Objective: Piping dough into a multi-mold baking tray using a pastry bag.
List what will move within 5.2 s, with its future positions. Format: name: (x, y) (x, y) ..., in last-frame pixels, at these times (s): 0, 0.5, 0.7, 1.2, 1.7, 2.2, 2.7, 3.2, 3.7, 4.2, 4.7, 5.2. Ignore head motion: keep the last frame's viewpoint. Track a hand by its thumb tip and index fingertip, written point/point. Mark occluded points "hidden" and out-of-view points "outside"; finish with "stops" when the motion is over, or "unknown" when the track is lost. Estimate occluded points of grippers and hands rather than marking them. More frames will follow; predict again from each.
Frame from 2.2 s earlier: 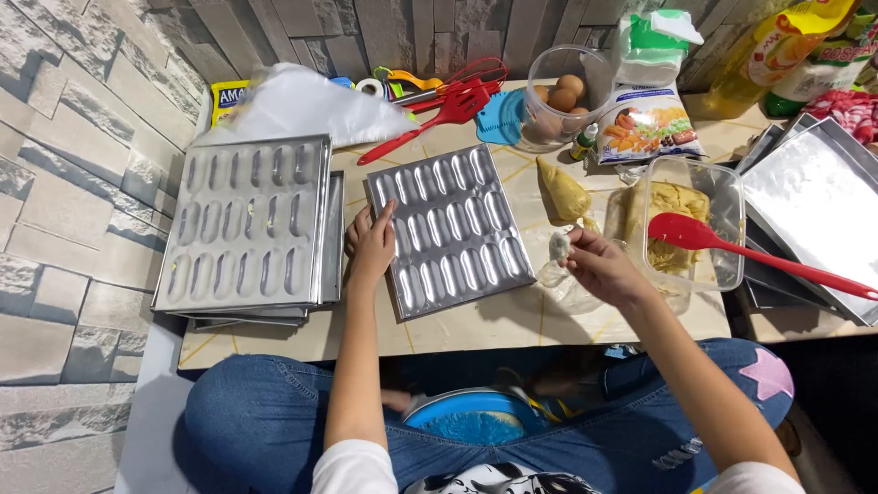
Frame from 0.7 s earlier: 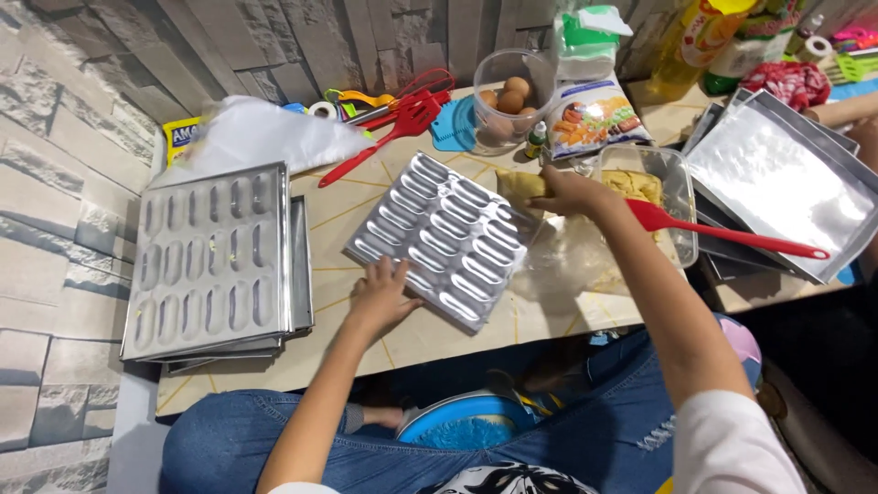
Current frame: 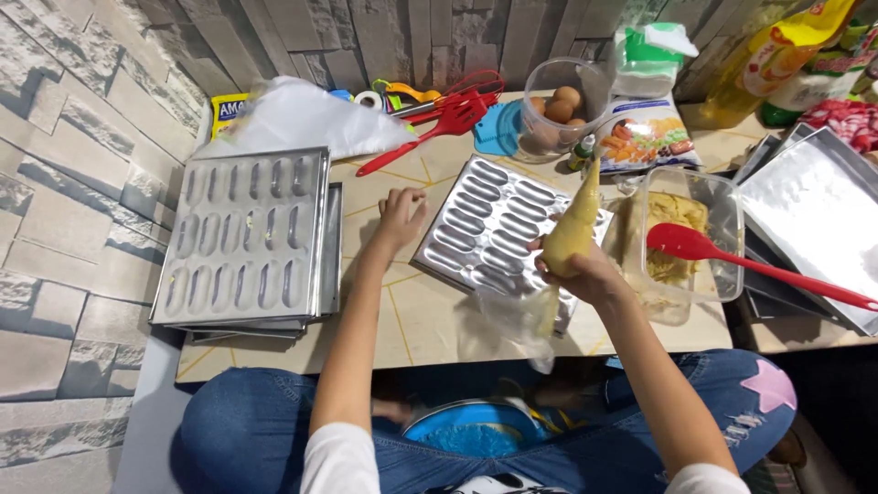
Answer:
pastry bag filled with dough: (571, 236) (491, 256) (483, 256) (472, 257) (468, 255) (471, 253) (472, 253) (473, 256) (472, 257) (474, 258) stops
left hand: (428, 205)/(425, 197) (440, 221)/(440, 204) stops
right hand: (578, 260)/(553, 215) (500, 286)/(499, 251) (491, 287)/(495, 249) (482, 282)/(482, 247) (480, 279)/(474, 247) (483, 278)/(480, 246) (485, 279)/(483, 248) (484, 282)/(488, 251) (484, 284)/(490, 252) (482, 287)/(492, 254) (486, 287)/(497, 257) (491, 289)/(501, 260)

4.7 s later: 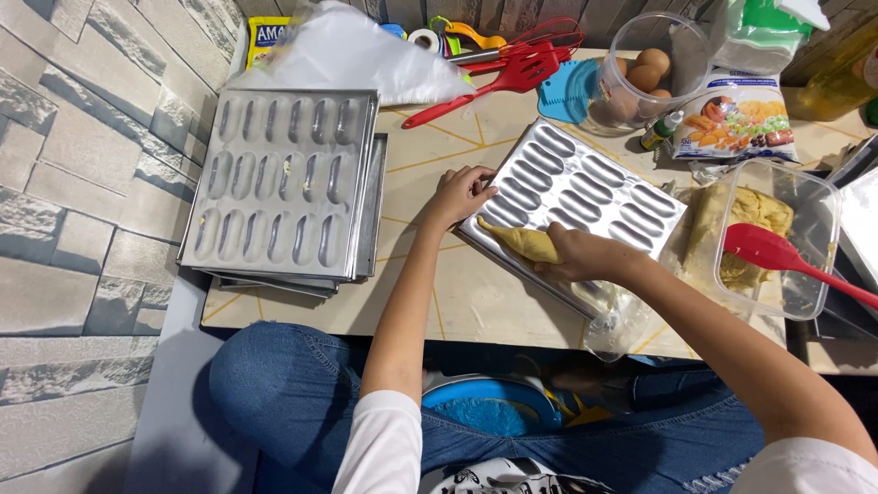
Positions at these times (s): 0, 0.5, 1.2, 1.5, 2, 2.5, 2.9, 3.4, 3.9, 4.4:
pastry bag filled with dough: (532, 244) (536, 246) (543, 249) (544, 250) (549, 250) (539, 228) (538, 228) (538, 224) (638, 234) (520, 230)
right hand: (538, 275)/(554, 244) (543, 278)/(557, 247) (548, 278)/(564, 249) (551, 280)/(566, 252) (558, 279)/(573, 251) (547, 252)/(540, 214) (541, 246)/(546, 227) (540, 238)/(546, 220) (651, 250)/(619, 224) (521, 248)/(521, 217)

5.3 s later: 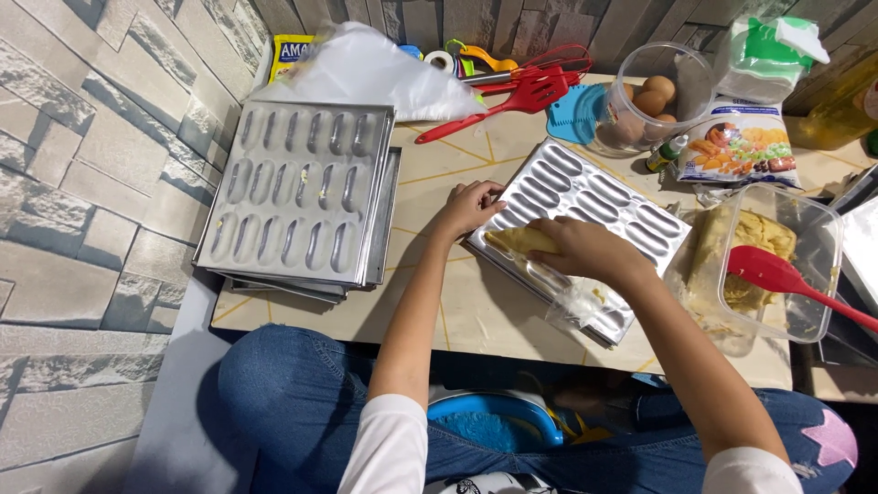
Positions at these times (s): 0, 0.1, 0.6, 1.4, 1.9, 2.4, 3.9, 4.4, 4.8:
pastry bag filled with dough: (530, 242) (544, 234) (715, 257) (582, 233) (616, 255) (607, 254) (543, 231) stops
left hand: (503, 209)/(504, 193) (503, 210)/(505, 194) (503, 210)/(505, 195) (592, 218)/(565, 188) (649, 263)/(640, 237) (626, 241)/(613, 224) (507, 192)/(509, 184) stops
right hand: (533, 258)/(534, 227) (548, 253)/(547, 222) (750, 290)/(683, 243) (596, 286)/(629, 244) (620, 278)/(601, 296) (580, 292)/(633, 216) (546, 256)/(555, 223) (542, 257)/(556, 228) (545, 258)/(560, 230)

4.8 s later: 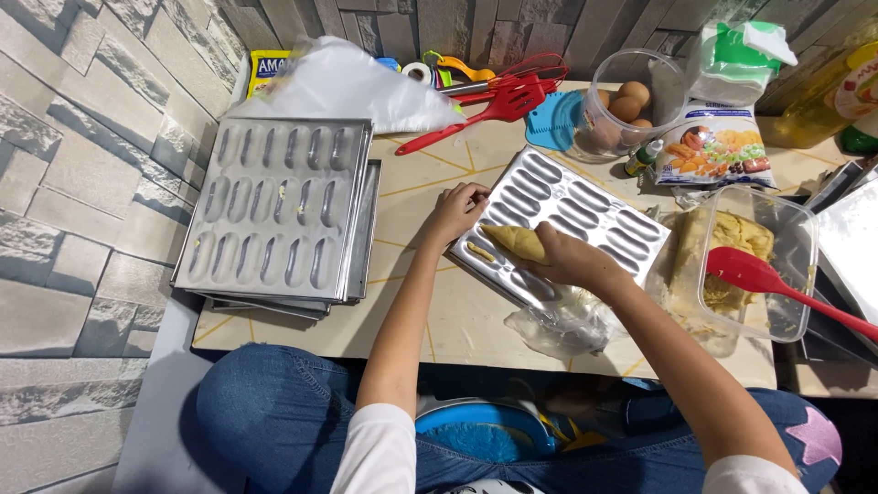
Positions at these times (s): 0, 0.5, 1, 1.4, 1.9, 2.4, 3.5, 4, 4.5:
right hand: (527, 269)/(541, 240) (529, 267)/(542, 240) (526, 269)/(544, 243) (527, 267)/(546, 242) (530, 269)/(549, 245) (529, 270)/(549, 247) (527, 270)/(550, 250) stops

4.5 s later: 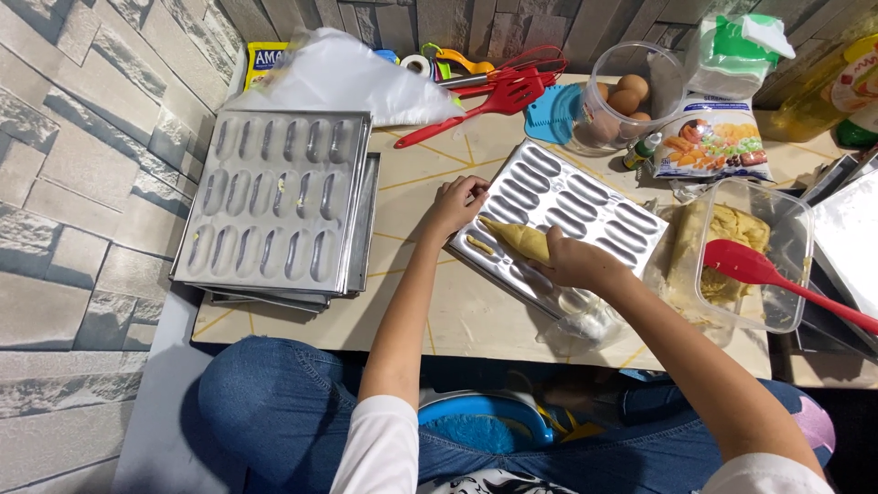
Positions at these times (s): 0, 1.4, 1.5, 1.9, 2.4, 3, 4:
right hand: (532, 265)/(555, 248) (536, 268)/(562, 253) (537, 268)/(562, 253) (540, 268)/(564, 254) (544, 270)/(566, 255) (548, 271)/(568, 259) (579, 264)/(577, 236)

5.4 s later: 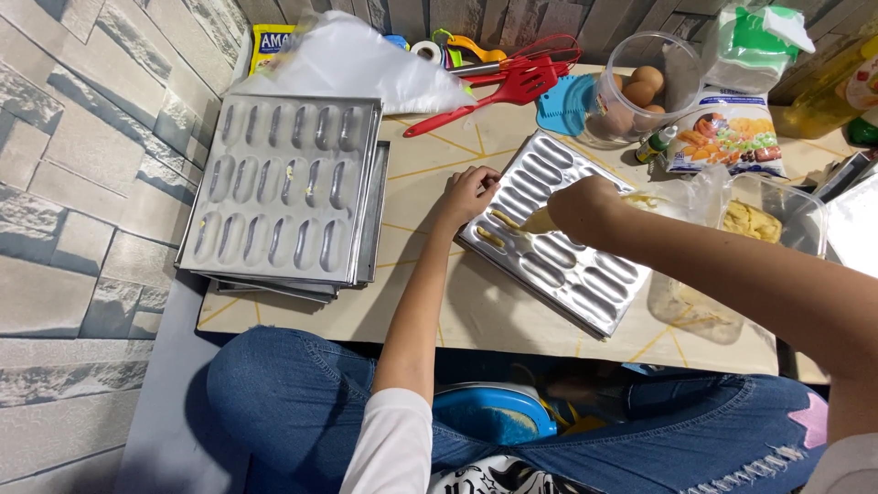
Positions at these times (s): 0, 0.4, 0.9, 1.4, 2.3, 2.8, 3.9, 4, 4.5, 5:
shiny metal multi-mold baking tray: (567, 228) (565, 227) (564, 228) (571, 235) (571, 235) (571, 235) (555, 236) (540, 226) (524, 232) (527, 235)
pastry bag filled with dough: (546, 220) (548, 212) (617, 187) (638, 269) (605, 284) (614, 245) (621, 186) (617, 188) (586, 264) (558, 200)
left hand: (498, 189)/(500, 180) (496, 188)/(497, 179) (494, 186)/(494, 178) (582, 258)/(601, 215) (642, 283)/(659, 264) (603, 338)/(585, 279) (497, 286)/(485, 273) (486, 273)/(478, 254) (464, 243)/(452, 236) (570, 262)/(556, 227)
right hand: (593, 226)/(587, 223) (579, 229)/(579, 212) (622, 219)/(632, 203) (607, 301)/(639, 287) (575, 319)/(590, 263) (577, 275)/(591, 248) (607, 210)/(631, 188) (604, 215)/(627, 193) (581, 292)/(598, 263) (541, 217)/(555, 200)

